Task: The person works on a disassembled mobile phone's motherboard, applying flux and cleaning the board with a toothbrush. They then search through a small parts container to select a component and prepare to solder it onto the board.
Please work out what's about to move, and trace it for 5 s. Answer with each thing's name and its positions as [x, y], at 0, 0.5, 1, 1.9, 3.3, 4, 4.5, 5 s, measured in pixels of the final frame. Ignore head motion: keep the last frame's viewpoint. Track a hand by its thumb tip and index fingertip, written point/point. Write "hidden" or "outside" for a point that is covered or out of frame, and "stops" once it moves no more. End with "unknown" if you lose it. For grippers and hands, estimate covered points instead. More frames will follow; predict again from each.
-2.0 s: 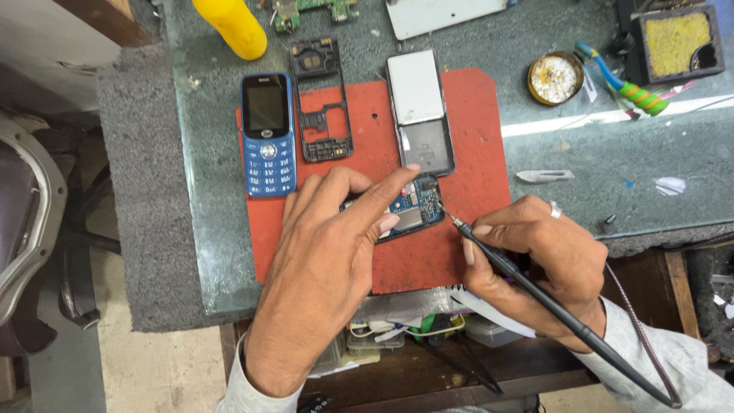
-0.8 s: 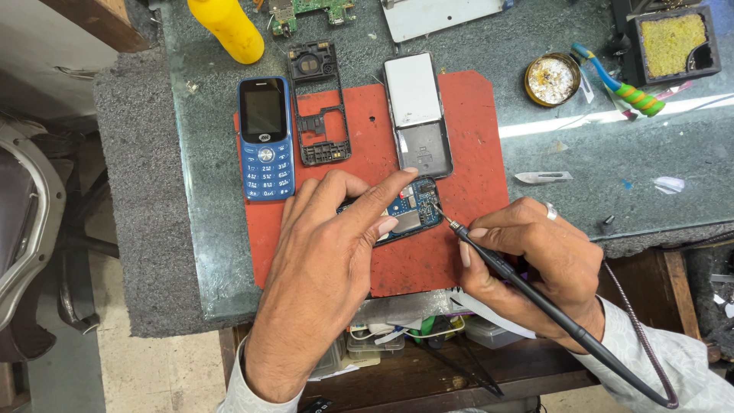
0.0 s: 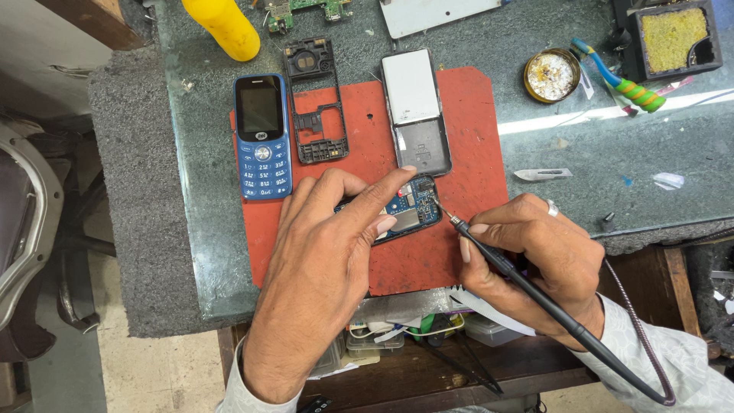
black soldering iron: [537, 295] [535, 296] [536, 296] [536, 295] outside stops
phone body with blue motherboard: [393, 213] [393, 214] [394, 214] [394, 215] [378, 235] stops
yellow squeeze bottle: [222, 22] [222, 22] [222, 22] [222, 22] [222, 22] [205, 4] [250, 129] [247, 148]
blue and green toothbrush: [617, 83] [617, 83] [617, 83] [617, 83] [617, 83] [559, 191] [471, 269] [469, 285]
left hand: [382, 226]/[408, 166] [382, 226]/[408, 166] [385, 224]/[409, 165] [384, 224]/[407, 165] [317, 177]/[302, 153] [250, 43]/outside [297, 180]/[318, 124] [299, 184]/[356, 200]
right hand: [458, 245]/[486, 237] [457, 246]/[482, 239] [454, 249]/[482, 241] [460, 243]/[486, 238] outside [610, 228]/[566, 211] [519, 345]/[477, 299] [510, 367]/[473, 317]

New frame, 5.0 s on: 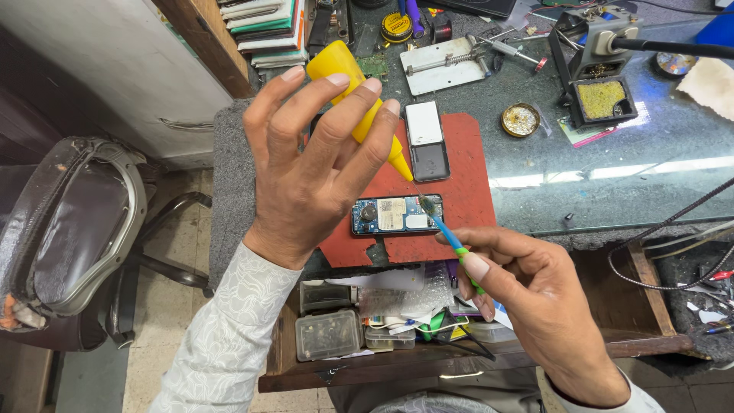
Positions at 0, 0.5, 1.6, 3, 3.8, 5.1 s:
yellow squeeze bottle: [353, 98] [359, 97] [300, 58] [302, 65] stops
blue and green toothbrush: [460, 249] [461, 251] [486, 245] [452, 243] [436, 219] [434, 229]
left hand: [365, 123]/[389, 112] [377, 121]/[401, 112] [317, 59]/[291, 46] [399, 230]/[379, 180] [401, 240]/[384, 193] [401, 236]/[384, 191]
right hand: [473, 263]/[453, 238] [474, 264]/[453, 241] [486, 263]/[485, 227] [451, 262]/[454, 226] [440, 257]/[434, 216] [440, 271]/[435, 229]

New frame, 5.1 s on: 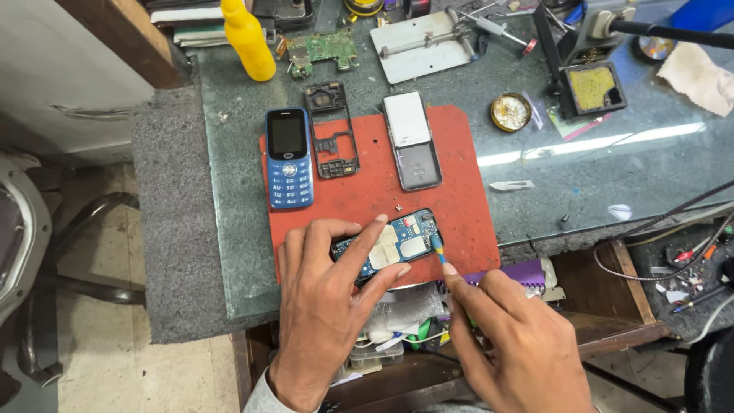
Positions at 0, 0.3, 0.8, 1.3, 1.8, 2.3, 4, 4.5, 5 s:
phone body with blue motherboard: [385, 245] [385, 246] [385, 245] [385, 245] [387, 245] [388, 245] [407, 147] stops
blue and green toothbrush: [443, 259] [440, 247] [442, 249] [439, 241] [506, 252] [572, 140] [569, 134] stops
left hand: [406, 274]/[380, 218] [407, 274]/[381, 218] [407, 273]/[381, 217] [406, 272]/[380, 216] [408, 275]/[384, 221] [409, 271]/[396, 215] [420, 172]/[437, 166] stops
right hand: [454, 310]/[446, 262] [454, 301]/[447, 252] [459, 301]/[452, 252] [454, 301]/[446, 249] [515, 272]/[509, 236] [550, 176]/[550, 156] unknown

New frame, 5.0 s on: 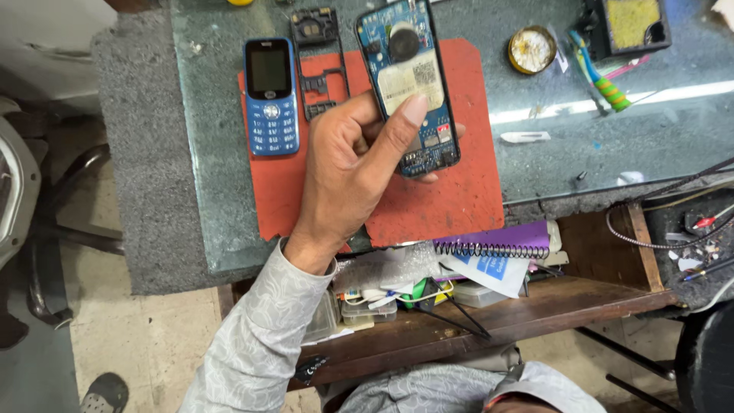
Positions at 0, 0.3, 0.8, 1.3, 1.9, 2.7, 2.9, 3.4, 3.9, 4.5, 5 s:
phone body with blue motherboard: [408, 84] [406, 84] [406, 95] [410, 101] [409, 112] stops
left hand: [415, 110]/[438, 104] [415, 108]/[437, 103] [412, 105]/[429, 116] [417, 109]/[433, 124] stops
right hand: outside outside/[505, 401] [470, 157]/[454, 173] [467, 164]/[455, 179] [466, 168]/[453, 179] stops

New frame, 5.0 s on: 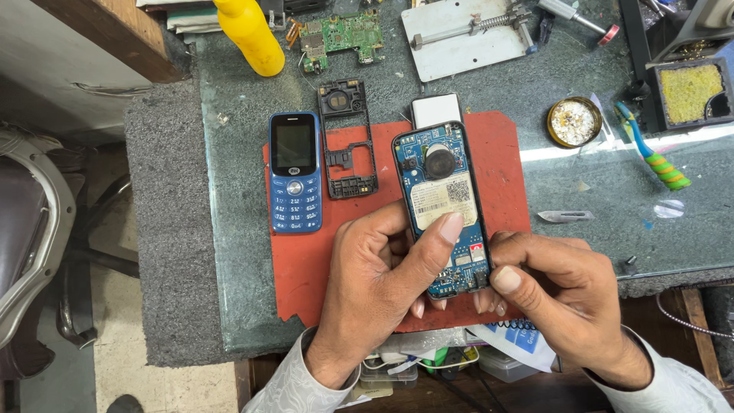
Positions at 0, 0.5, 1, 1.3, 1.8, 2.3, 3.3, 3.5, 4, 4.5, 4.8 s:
phone body with blue motherboard: [442, 209] [442, 209] [443, 208] [441, 207] [458, 228] [455, 218] [458, 216] [462, 223] [463, 234] [464, 228] [457, 218]
left hand: [451, 227]/[465, 231] [451, 227]/[463, 233] [454, 227]/[466, 230] [451, 230]/[465, 221] [416, 230]/[488, 216] [420, 228]/[482, 208] [423, 225]/[477, 197] [435, 242]/[477, 198] [457, 283]/[457, 162] [442, 255]/[476, 197] [429, 233]/[474, 192]
right hand: [499, 272]/[487, 280] [500, 272]/[487, 281] [500, 272]/[487, 280] [501, 269]/[489, 285] [505, 271]/[486, 286] [532, 244]/[508, 242] [512, 264]/[506, 245] [514, 268]/[511, 249] [514, 271]/[509, 254] [511, 271]/[510, 252] [505, 268]/[508, 250]

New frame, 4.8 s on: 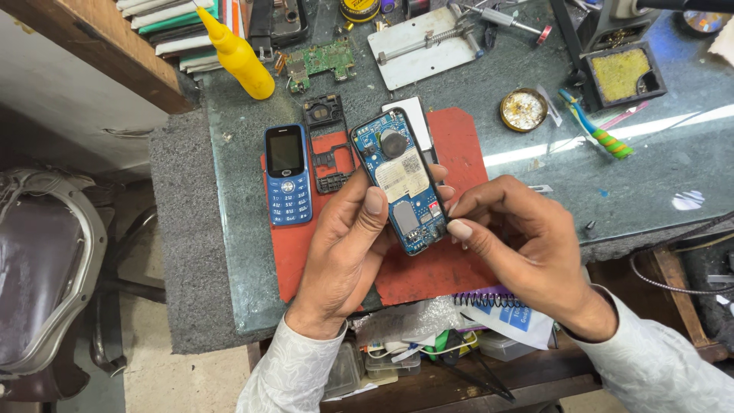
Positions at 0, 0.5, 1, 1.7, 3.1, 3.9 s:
phone body with blue motherboard: [399, 181] [409, 187] [458, 230] [462, 234] [469, 252] [430, 209]
left hand: [373, 190]/[415, 162] [403, 205]/[424, 161] [469, 273]/[452, 153] [473, 280]/[463, 159] [477, 300]/[477, 177] [407, 216]/[413, 128]
right hand: [458, 229]/[458, 213] [442, 244]/[442, 225] [472, 221]/[488, 181] [485, 217]/[493, 190] [494, 222]/[500, 209] [498, 200]/[489, 187]

